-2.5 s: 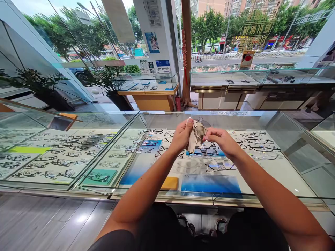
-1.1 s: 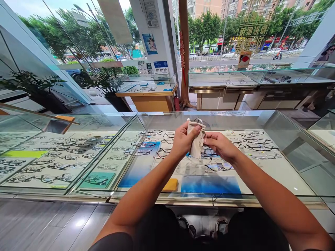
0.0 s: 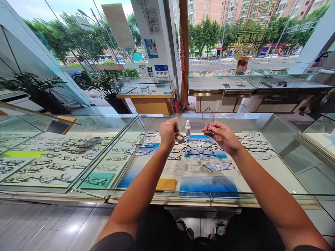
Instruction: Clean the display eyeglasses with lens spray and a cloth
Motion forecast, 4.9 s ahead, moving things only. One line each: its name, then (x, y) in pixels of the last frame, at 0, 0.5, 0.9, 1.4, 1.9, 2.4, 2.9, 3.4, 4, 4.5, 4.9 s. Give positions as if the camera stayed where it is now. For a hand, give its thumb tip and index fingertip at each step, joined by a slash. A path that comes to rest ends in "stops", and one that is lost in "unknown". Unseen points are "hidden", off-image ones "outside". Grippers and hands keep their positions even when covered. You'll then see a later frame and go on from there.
beige cleaning cloth: (178, 137) (173, 95) (179, 100) (183, 106) (184, 109) (185, 112) (167, 100) (171, 103) (187, 109) stops
thin metal-framed eyeglasses: (208, 125) (226, 94) (223, 100) (219, 107) (220, 108) (221, 109) (211, 87) (214, 91) (228, 102) (229, 105) (231, 106)
left hand: (180, 115)/(173, 129) (192, 92)/(184, 99) (196, 96)/(189, 102) (207, 118)/(198, 88) (206, 117)/(203, 92) (211, 121)/(201, 101) (197, 101)/(178, 88) (202, 105)/(184, 88) (216, 116)/(203, 103) stops
right hand: (210, 127)/(210, 130) (226, 99)/(227, 102) (223, 102)/(223, 106) (220, 107)/(223, 114) (219, 111)/(224, 119) (222, 107)/(225, 119) (241, 91)/(258, 86) (200, 102)/(199, 110) (203, 95)/(200, 101) stops

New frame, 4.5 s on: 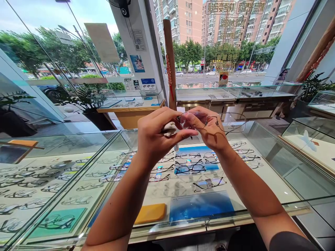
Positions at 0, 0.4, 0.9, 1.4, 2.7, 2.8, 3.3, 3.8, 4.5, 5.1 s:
beige cleaning cloth: (169, 129) (167, 129) (168, 128) (168, 129) (160, 125) (147, 120) (138, 119) (141, 121) (140, 117) (147, 121)
thin metal-framed eyeglasses: (212, 122) (213, 124) (213, 125) (213, 126) (205, 119) (192, 111) (186, 105) (189, 109) (191, 104) (188, 101)
left hand: (200, 135)/(188, 123) (199, 136)/(187, 123) (200, 137)/(191, 122) (201, 140)/(191, 124) (190, 130)/(182, 118) (180, 123)/(171, 113) (172, 119)/(160, 107) (176, 121)/(161, 108) (172, 114)/(156, 95) (176, 115)/(156, 95)
right hand: (185, 115)/(184, 120) (185, 115)/(184, 120) (186, 113)/(188, 125) (187, 115)/(188, 128) (182, 117)/(190, 134) (178, 138)/(193, 147) (226, 109)/(235, 113) (225, 102)/(235, 109) (226, 99)/(227, 104) (223, 96)/(219, 96)

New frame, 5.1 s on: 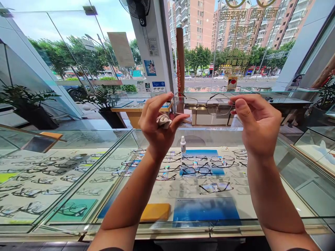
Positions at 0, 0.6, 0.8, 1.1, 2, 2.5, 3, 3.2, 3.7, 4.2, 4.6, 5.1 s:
beige cleaning cloth: (164, 121) (166, 123) (166, 122) (166, 122) (164, 122) (161, 125) (185, 135) (189, 145) (191, 151) (174, 125) (179, 122) (178, 122)
thin metal-framed eyeglasses: (202, 105) (202, 104) (201, 104) (201, 104) (197, 107) (193, 106) (205, 105) (206, 107) (207, 111) (215, 129) hidden hidden
left hand: (190, 117)/(173, 98) (188, 114)/(167, 97) (189, 113)/(169, 98) (190, 115)/(171, 98) (192, 112)/(166, 95) (190, 109)/(159, 94) (186, 101)/(181, 101) (195, 105)/(195, 109) (200, 108)/(202, 115) (193, 115)/(187, 117) (196, 126)/(190, 130) (193, 126)/(189, 128)
right hand: (236, 101)/(231, 101) (235, 101)/(231, 100) (234, 101)/(230, 101) (234, 101)/(230, 101) (227, 101)/(221, 105) (225, 102)/(219, 108) (223, 114)/(218, 107) (210, 121)/(208, 114) (206, 125)/(205, 120) (220, 141)/(218, 139) (232, 170)/(232, 173) (232, 170)/(232, 171)

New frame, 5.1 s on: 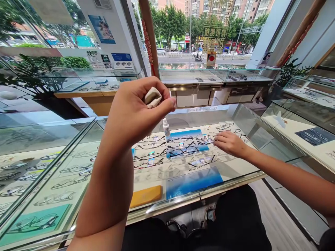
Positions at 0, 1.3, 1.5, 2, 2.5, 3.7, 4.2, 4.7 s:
beige cleaning cloth: (153, 98) (147, 104) (143, 98) (157, 101) (158, 99) (144, 93) (175, 118) (180, 117)
dark round-framed eyeglasses: (206, 140) (215, 135) (216, 109) (177, 92) (177, 91) (185, 98) (198, 76) (202, 74)
left hand: (174, 103)/(169, 106) (168, 106)/(163, 112) (163, 104)/(158, 108) (178, 101)/(175, 106) (181, 100)/(176, 98) (157, 87)/(153, 91) (185, 113)/(187, 109) (191, 115)/(190, 113)
right hand: (215, 145)/(215, 146) (215, 133)/(216, 135) (217, 114)/(216, 115) (190, 107)/(183, 107) (185, 105)/(179, 106) (191, 101)/(195, 105) (201, 85)/(201, 90) (202, 78)/(201, 86)

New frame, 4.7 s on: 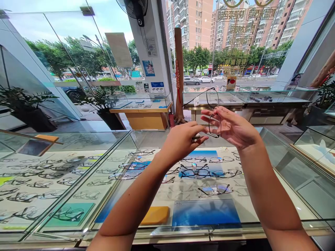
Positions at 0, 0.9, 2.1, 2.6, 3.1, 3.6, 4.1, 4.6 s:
beige cleaning cloth: (195, 139) hidden (178, 135) (176, 134) (178, 136) (178, 143) hidden hidden
dark round-framed eyeglasses: (212, 113) (223, 110) (219, 112) (203, 121) (199, 123) (200, 121) (206, 119) (208, 116)
small white spray bottle: hidden (182, 146) (166, 111) (174, 120) (181, 124) (185, 127) (190, 131) (187, 121)
left hand: (206, 138)/(205, 135) (183, 138)/(179, 137) (178, 117)/(175, 116) (173, 106)/(182, 125) (186, 113)/(187, 132) (192, 118)/(189, 134) (201, 128)/(192, 138) (193, 125)/(190, 126)
right hand: (217, 109)/(215, 114) (227, 101)/(225, 105) (222, 104)/(221, 107) (199, 119)/(202, 123) (195, 123)/(199, 126) (197, 120)/(200, 124) (199, 117)/(202, 122) (204, 114)/(206, 118)

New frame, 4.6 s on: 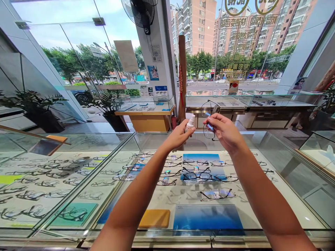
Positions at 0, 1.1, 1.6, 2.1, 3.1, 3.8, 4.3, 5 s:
beige cleaning cloth: hidden hidden hidden (166, 125) (197, 140) (198, 141) (203, 137) (201, 137)
dark round-framed eyeglasses: (210, 120) (211, 119) (210, 119) (211, 119) (206, 114) (205, 114) (208, 114) (208, 114)
small white spray bottle: (190, 124) (187, 146) (187, 146) (188, 147) hidden hidden hidden hidden
left hand: (196, 128)/(193, 129) (188, 152)/(187, 147) (189, 152)/(187, 147) (173, 123)/(168, 123) (198, 118)/(191, 124) (205, 127)/(204, 134) (209, 129)/(210, 130) (205, 125)/(209, 125)

